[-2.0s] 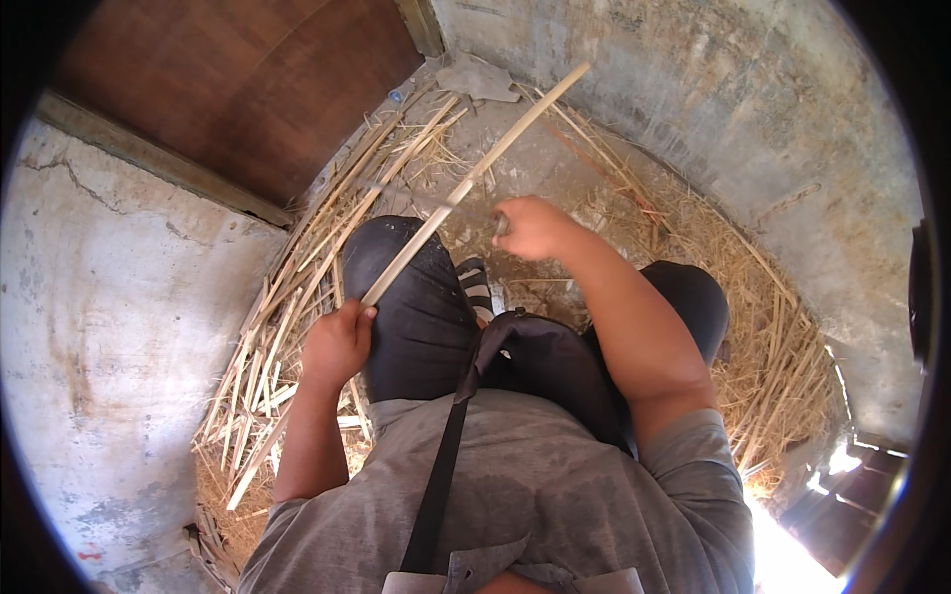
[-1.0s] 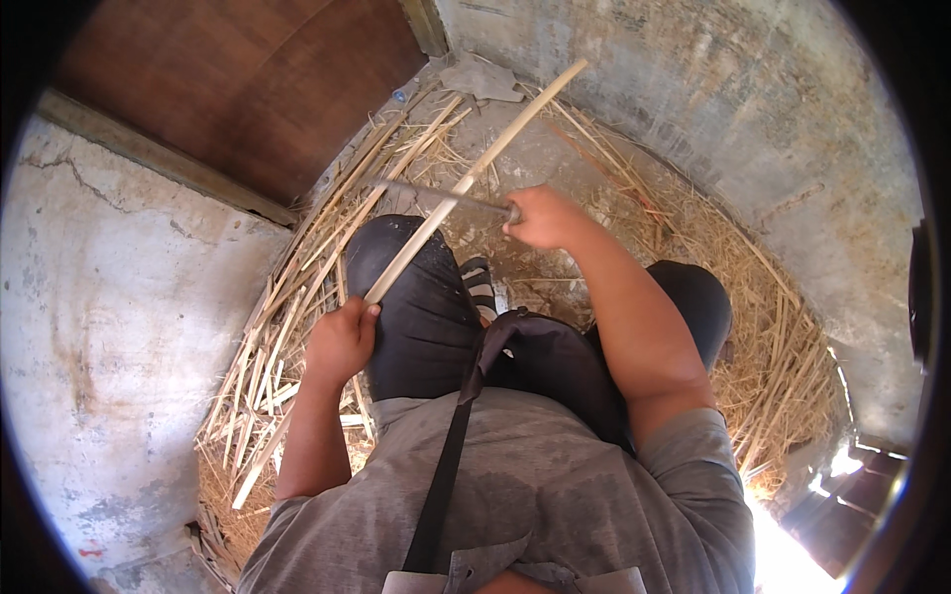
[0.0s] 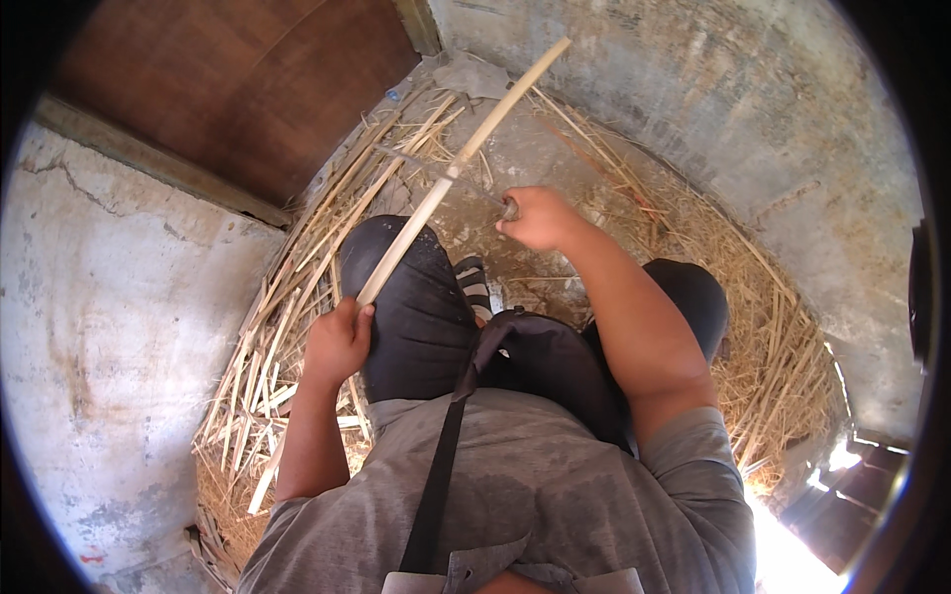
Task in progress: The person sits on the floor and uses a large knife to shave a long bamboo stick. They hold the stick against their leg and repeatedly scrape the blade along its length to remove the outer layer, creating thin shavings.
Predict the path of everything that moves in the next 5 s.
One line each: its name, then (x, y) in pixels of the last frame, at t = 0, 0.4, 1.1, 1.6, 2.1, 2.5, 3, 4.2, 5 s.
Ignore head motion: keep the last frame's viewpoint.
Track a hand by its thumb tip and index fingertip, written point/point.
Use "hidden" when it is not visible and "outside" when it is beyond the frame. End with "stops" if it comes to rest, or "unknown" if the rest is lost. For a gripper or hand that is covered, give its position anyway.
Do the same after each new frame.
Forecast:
long bamboo strip: (407, 236) (406, 237) (409, 236) (428, 242) (418, 249) stops
large knife with wooden handle: (464, 184) (511, 162) (505, 174) (516, 167) (500, 185) (430, 244) (464, 205) (489, 198) (474, 197)
left hand: (369, 308)/(354, 319) (369, 307)/(354, 320) (375, 304)/(355, 318) (372, 344)/(362, 351) (360, 348)/(353, 350) stops
right hand: (501, 229)/(506, 204) (529, 207)/(536, 185) (527, 214)/(537, 192) (530, 211)/(536, 192) (524, 220)/(527, 198) (496, 257)/(493, 231) (503, 238)/(505, 212) (520, 229)/(524, 199) (508, 239)/(511, 211)

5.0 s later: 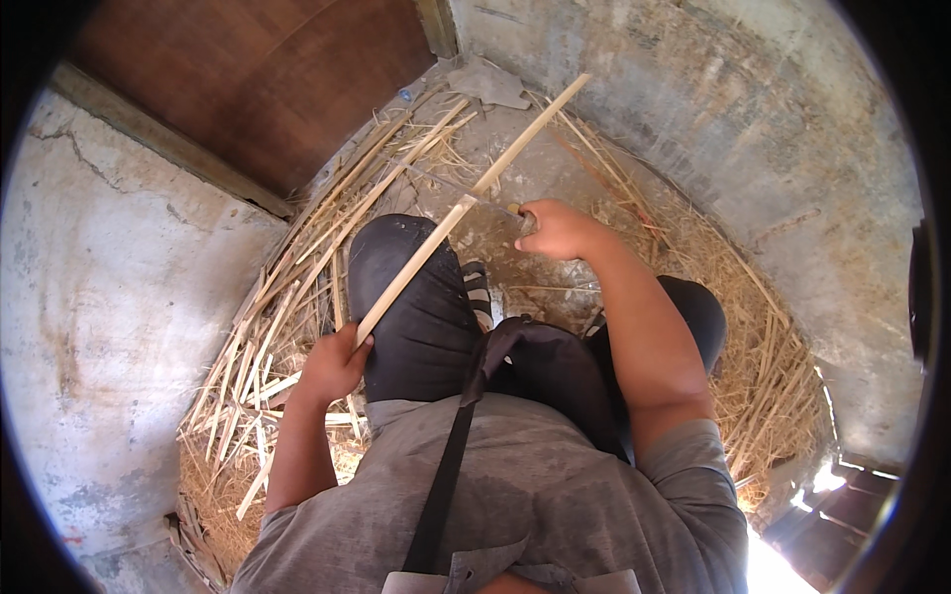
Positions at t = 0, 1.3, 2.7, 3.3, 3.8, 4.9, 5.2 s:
large knife with wooden handle: (487, 203) (485, 190) (544, 154) (551, 150) (508, 170) (472, 208) (540, 154)
right hand: (518, 248)/(522, 220) (512, 238)/(517, 227) (536, 208)/(544, 200) (536, 203)/(548, 197) (521, 226)/(525, 212) (506, 259)/(511, 248) (531, 212)/(539, 201)

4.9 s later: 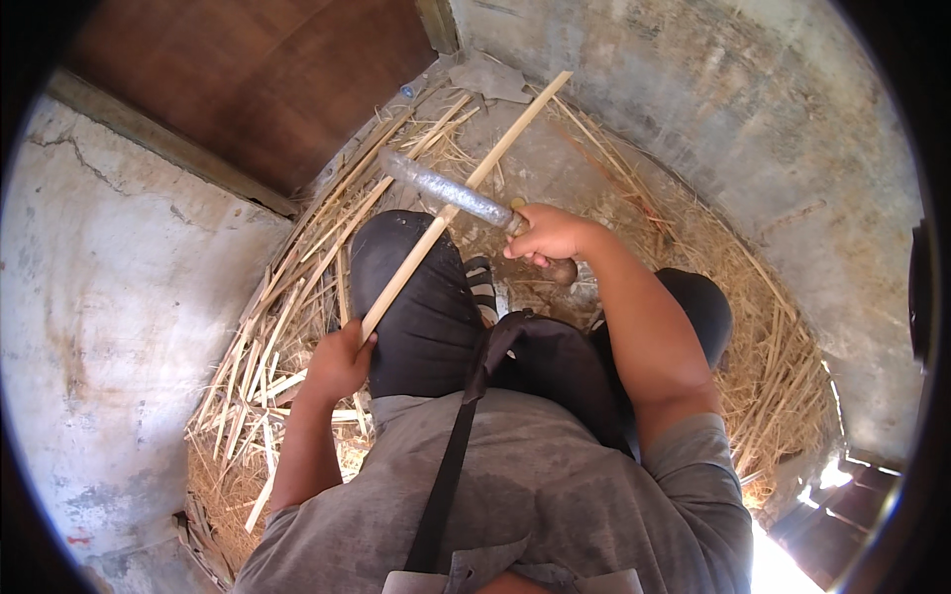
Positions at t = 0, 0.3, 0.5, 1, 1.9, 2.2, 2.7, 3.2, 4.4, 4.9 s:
large knife with wooden handle: (473, 202) (540, 147) (475, 213) (536, 154) (437, 233) (527, 161) (479, 200) (432, 230) (449, 220) (497, 181)
right hand: (508, 253)/(513, 241) (532, 205)/(540, 194) (510, 248)/(517, 236) (530, 208)/(542, 197) (505, 245)/(501, 221) (543, 208)/(547, 192) (519, 232)/(518, 213) (503, 252)/(498, 234) (508, 251)/(502, 232) (534, 219)/(533, 199)

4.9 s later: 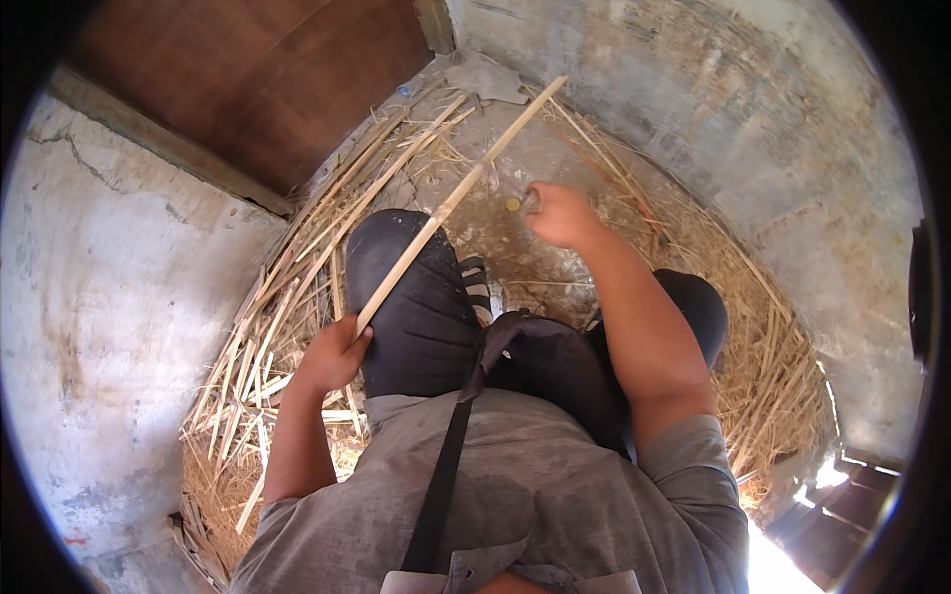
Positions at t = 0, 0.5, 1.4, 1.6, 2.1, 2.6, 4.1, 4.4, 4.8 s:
large knife with wooden handle: (493, 181) (496, 181) (490, 176) (450, 215) (489, 185) (516, 165) (514, 167) (454, 212) (468, 201)
right hand: (530, 220)/(529, 199) (530, 217)/(532, 202) (526, 222)/(527, 202) (508, 243)/(502, 220) (524, 221)/(523, 200) (538, 210)/(542, 191) (532, 216)/(543, 186) (503, 254)/(500, 229) (505, 243)/(508, 217)

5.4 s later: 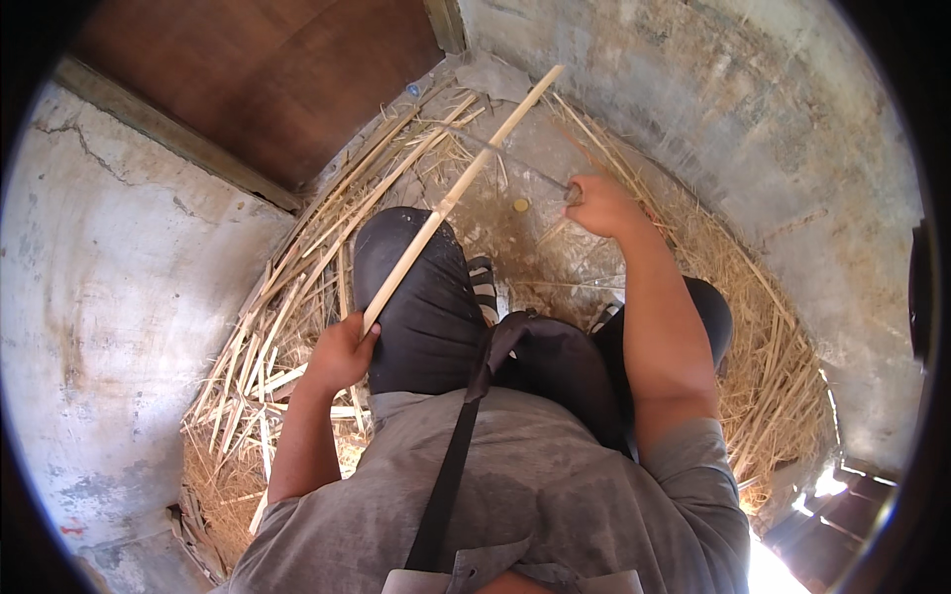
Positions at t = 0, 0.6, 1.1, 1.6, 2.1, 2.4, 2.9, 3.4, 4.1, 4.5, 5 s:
long bamboo strip: (422, 238) (275, 241) (481, 42) (728, 86) (732, 70) (734, 32) (767, 9) (565, 35) (504, 207) (488, 242) (494, 234)
large knife with wooden handle: (525, 166) (515, 123) (667, 41) (803, 48) hidden hidden hidden hidden (493, 193) (475, 240) (509, 218)
left hand: (377, 325)/(365, 331) (406, 243)/(386, 223) (557, 227)/(552, 220) (643, 258)/(648, 250) (642, 262)/(642, 250) (653, 347)/(654, 339) (551, 163)/(536, 155) (349, 222)/(348, 236) (362, 376)/(355, 391) (360, 373)/(349, 386) (357, 366)/(342, 377)
right hand: (561, 210)/(567, 189) (528, 187)/(540, 173) (606, 128)/(620, 134) (718, 84)/(717, 82) (733, 101)/(770, 80) outside/(770, 0) unknown

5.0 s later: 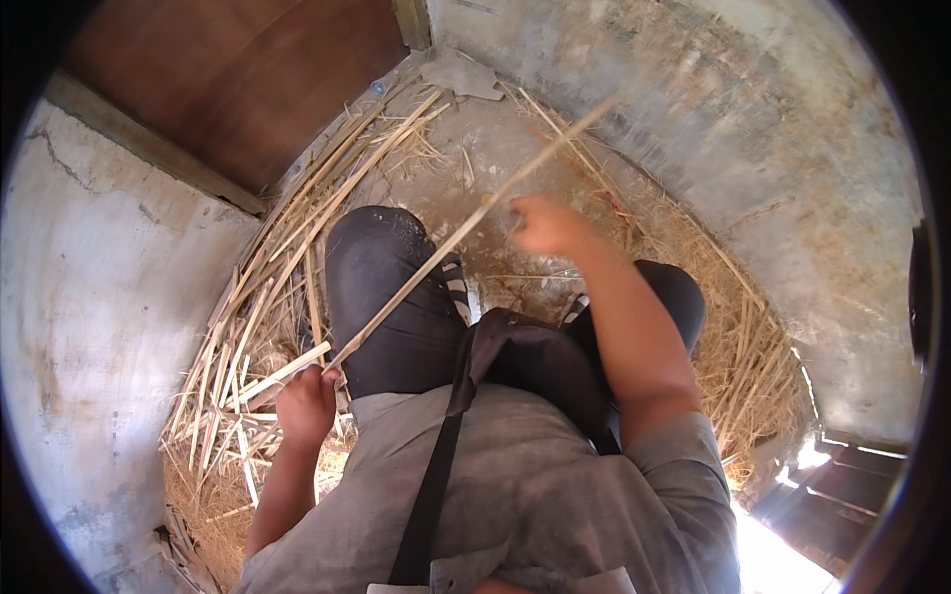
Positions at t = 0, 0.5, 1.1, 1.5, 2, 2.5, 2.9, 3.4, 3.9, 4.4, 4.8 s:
long bamboo strip: (464, 230) (458, 233) (461, 225) (469, 227) (461, 221) (467, 224) (466, 233) (462, 230) (464, 233) (465, 216) (461, 208)
large knife with wooden handle: (478, 214) (481, 207) (520, 173) (500, 162) (518, 152) (550, 156) (541, 173) (557, 164) (550, 169) (530, 179) (527, 130)
left hand: (334, 371)/(319, 383) (327, 371)/(316, 383) (330, 370)/(324, 382) (352, 353)/(337, 328) (334, 354)/(322, 373) (333, 350)/(320, 371) (339, 353)/(315, 367) (337, 361)/(314, 374) (331, 356)/(311, 370) (311, 364)/(302, 391) (333, 375)/(318, 365)
right hand: (521, 236)/(514, 218) (518, 237)/(512, 209) (537, 208)/(543, 194) (521, 204)/(534, 190) (542, 199)/(552, 187) (564, 200)/(571, 180) (556, 209)/(564, 188) (561, 195)/(572, 177) (559, 203)/(569, 184) (542, 220)/(551, 191) (525, 199)/(534, 194)

